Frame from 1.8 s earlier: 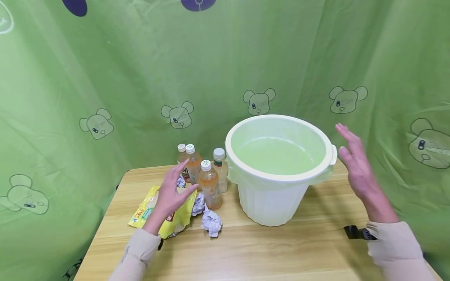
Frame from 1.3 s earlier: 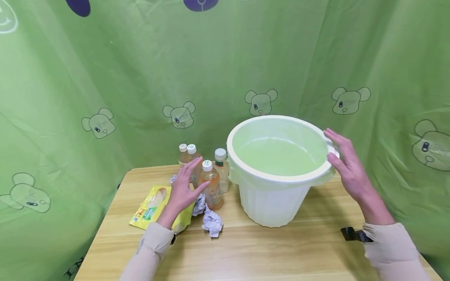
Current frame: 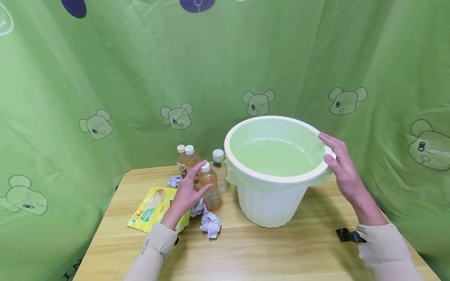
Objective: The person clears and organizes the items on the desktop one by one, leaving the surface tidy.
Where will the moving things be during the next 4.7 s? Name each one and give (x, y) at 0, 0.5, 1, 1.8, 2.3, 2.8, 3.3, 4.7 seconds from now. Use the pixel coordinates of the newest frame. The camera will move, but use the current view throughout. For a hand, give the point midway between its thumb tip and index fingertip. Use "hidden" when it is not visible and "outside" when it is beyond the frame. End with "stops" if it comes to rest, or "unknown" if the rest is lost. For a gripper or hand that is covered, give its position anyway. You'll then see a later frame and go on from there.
orange-labeled plastic bottle with white cap: (210, 188) (210, 188) (210, 187) (200, 168) (189, 152) (178, 137) (183, 127) (234, 126)
left hand: (220, 172) (221, 172) (221, 171) (206, 155) (183, 140) (161, 128) (158, 117) (222, 109)

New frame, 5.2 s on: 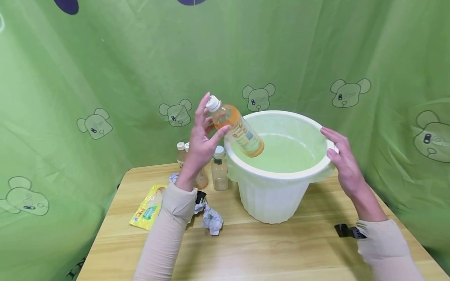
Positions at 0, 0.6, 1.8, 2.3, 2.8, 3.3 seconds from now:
orange-labeled plastic bottle with white cap: (238, 130) (242, 136) (244, 145) (244, 148) (283, 172) (283, 172)
left hand: (231, 111) (238, 117) (250, 127) (252, 127) unknown

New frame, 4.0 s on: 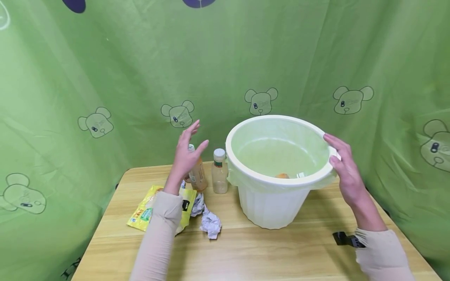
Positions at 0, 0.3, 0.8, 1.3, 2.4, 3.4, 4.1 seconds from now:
orange-labeled plastic bottle with white cap: (198, 173) (198, 173) (198, 173) (198, 173) (198, 169) (194, 154) (188, 136)
left hand: (215, 130) (209, 140) (209, 149) (208, 154) (208, 154) (199, 141) (181, 127)

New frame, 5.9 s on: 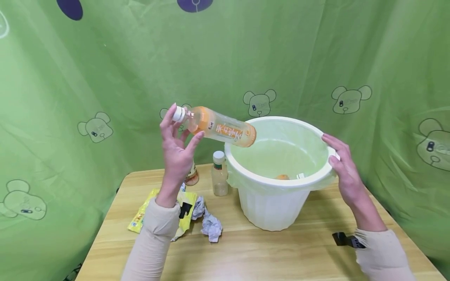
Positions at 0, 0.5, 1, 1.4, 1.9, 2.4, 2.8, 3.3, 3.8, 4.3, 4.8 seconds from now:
orange-labeled plastic bottle with white cap: (219, 128) (235, 136) (243, 144) (245, 148) (245, 152) (245, 154) (254, 168) (254, 168) hidden hidden hidden
left hand: (202, 120) (221, 124) (234, 130) (242, 134) (247, 137) (251, 138) (252, 139) (251, 144) (246, 143) (230, 136) (225, 148)

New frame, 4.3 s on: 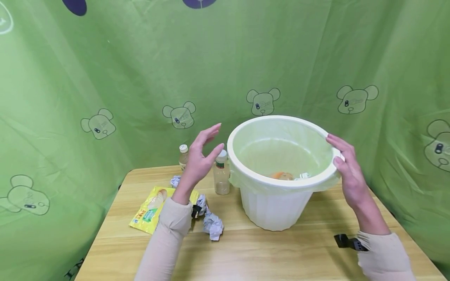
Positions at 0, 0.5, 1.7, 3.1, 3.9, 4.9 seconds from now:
clear water bottle with red and green label: (221, 174) (221, 174) (223, 173) (215, 160) (206, 141) (194, 122)
left hand: (234, 135) (228, 147) (236, 167) (226, 154) (216, 137) (196, 121)

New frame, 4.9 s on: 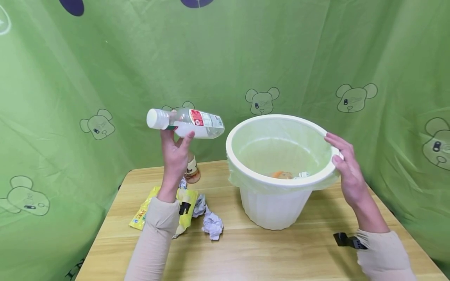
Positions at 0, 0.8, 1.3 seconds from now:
clear water bottle with red and green label: (192, 123) (211, 122) (230, 126)
left hand: (195, 121) (212, 118) (233, 122)

